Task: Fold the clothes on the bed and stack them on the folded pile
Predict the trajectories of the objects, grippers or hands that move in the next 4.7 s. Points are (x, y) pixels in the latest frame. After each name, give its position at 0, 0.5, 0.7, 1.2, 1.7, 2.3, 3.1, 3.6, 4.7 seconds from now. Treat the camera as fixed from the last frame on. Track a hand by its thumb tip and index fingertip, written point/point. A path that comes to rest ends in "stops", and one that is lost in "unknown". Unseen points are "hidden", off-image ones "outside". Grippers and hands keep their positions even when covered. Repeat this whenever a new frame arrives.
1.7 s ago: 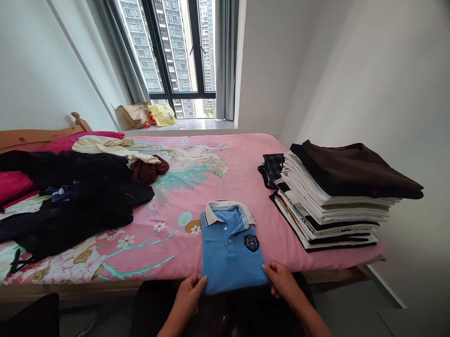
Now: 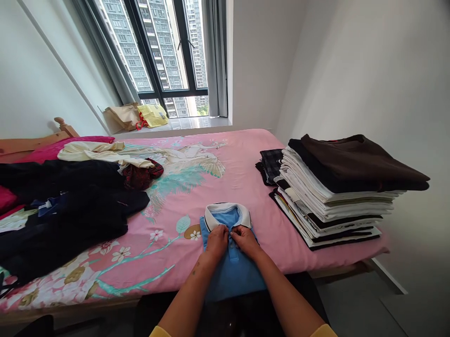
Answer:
left hand: (226, 232)/(229, 233) (226, 233)/(227, 233) (225, 234)/(226, 233) (222, 235)/(224, 233) (222, 235)/(223, 234) (220, 238)/(221, 235) (224, 237)/(225, 238) (209, 225)/(213, 231) (208, 209)/(207, 216)
right hand: (231, 232)/(230, 234) (231, 235)/(229, 235) (230, 235)/(228, 236) (230, 236)/(228, 237) (230, 236)/(228, 236) (228, 238)/(227, 238) (225, 234)/(231, 237) (253, 214)/(254, 217) (236, 205)/(236, 206)

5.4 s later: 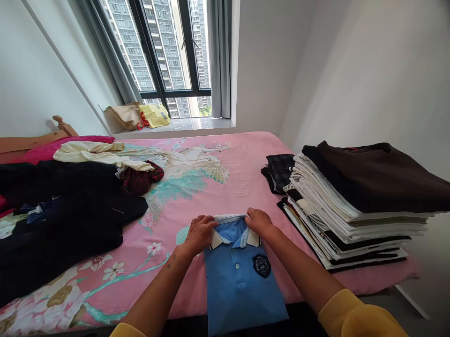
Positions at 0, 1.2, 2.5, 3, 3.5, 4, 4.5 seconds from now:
left hand: (208, 231)/(219, 224) (229, 237)/(231, 237) (228, 241)/(231, 239) (227, 241)/(229, 239) stops
right hand: (246, 217)/(247, 216) (234, 237)/(235, 239) (232, 242)/(234, 241) (233, 242)/(236, 243) (232, 243)/(235, 245) (233, 246)/(234, 247) (232, 244)/(232, 244)

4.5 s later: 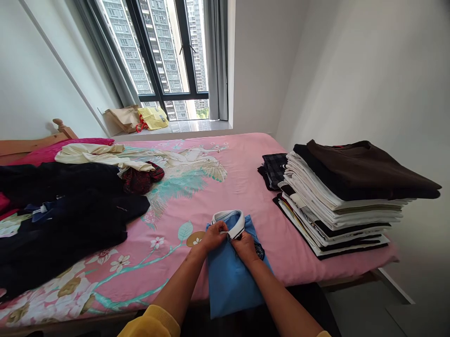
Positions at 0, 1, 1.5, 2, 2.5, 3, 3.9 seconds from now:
left hand: (224, 235)/(226, 233) (228, 236)/(226, 232) (227, 235)/(226, 231) (226, 236)/(224, 231) (226, 236)/(225, 231) (223, 237)/(232, 226) (211, 221)/(215, 219)
right hand: (231, 236)/(231, 236) (231, 238)/(231, 238) (232, 239)/(230, 238) (232, 239)/(230, 239) (230, 234)/(232, 238) (245, 221)/(238, 225) (243, 212)/(238, 207)

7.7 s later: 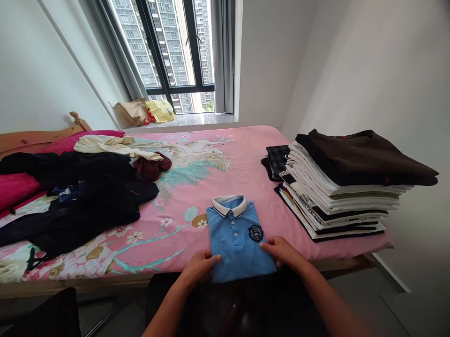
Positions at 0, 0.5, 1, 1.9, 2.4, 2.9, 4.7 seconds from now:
light blue polo shirt with white collar: (238, 241) (238, 244) (238, 245) (237, 243) (237, 244) (237, 244) (298, 178)
left hand: (222, 255)/(218, 263) (218, 269)/(215, 280) (217, 271)/(216, 278) (214, 220)/(209, 224) (211, 213)/(208, 216) (210, 208)/(209, 212) (282, 159)/(268, 158)
right hand: (259, 244)/(265, 249) (268, 261)/(271, 266) (265, 262)/(268, 270) unknown

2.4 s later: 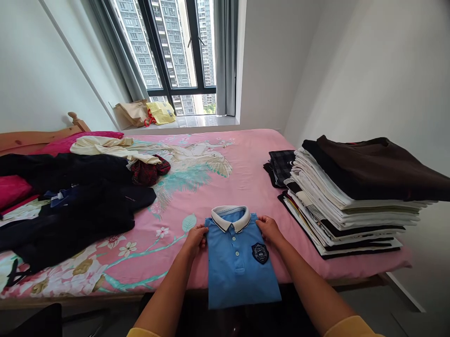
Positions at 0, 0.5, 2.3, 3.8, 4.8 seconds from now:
light blue polo shirt with white collar: (239, 259) (239, 259) (309, 194) (387, 150) (391, 145)
left hand: (211, 224)/(208, 227) (210, 218)/(209, 222) (296, 172)/(276, 168) (350, 131)/(343, 137) (387, 142)/(343, 136)
right hand: (254, 218)/(254, 220) (253, 214)/(254, 217) (377, 165)/(345, 150) (397, 133)/(393, 137) (402, 135)/(400, 141)

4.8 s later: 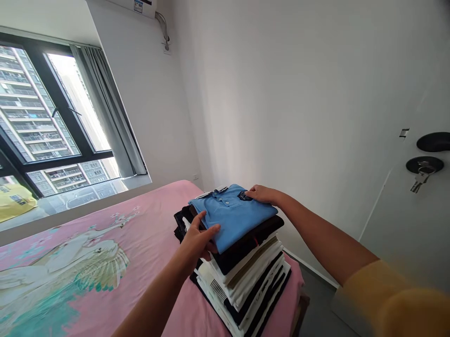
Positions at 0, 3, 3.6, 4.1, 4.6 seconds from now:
light blue polo shirt with white collar: (234, 213) hidden (222, 248) stops

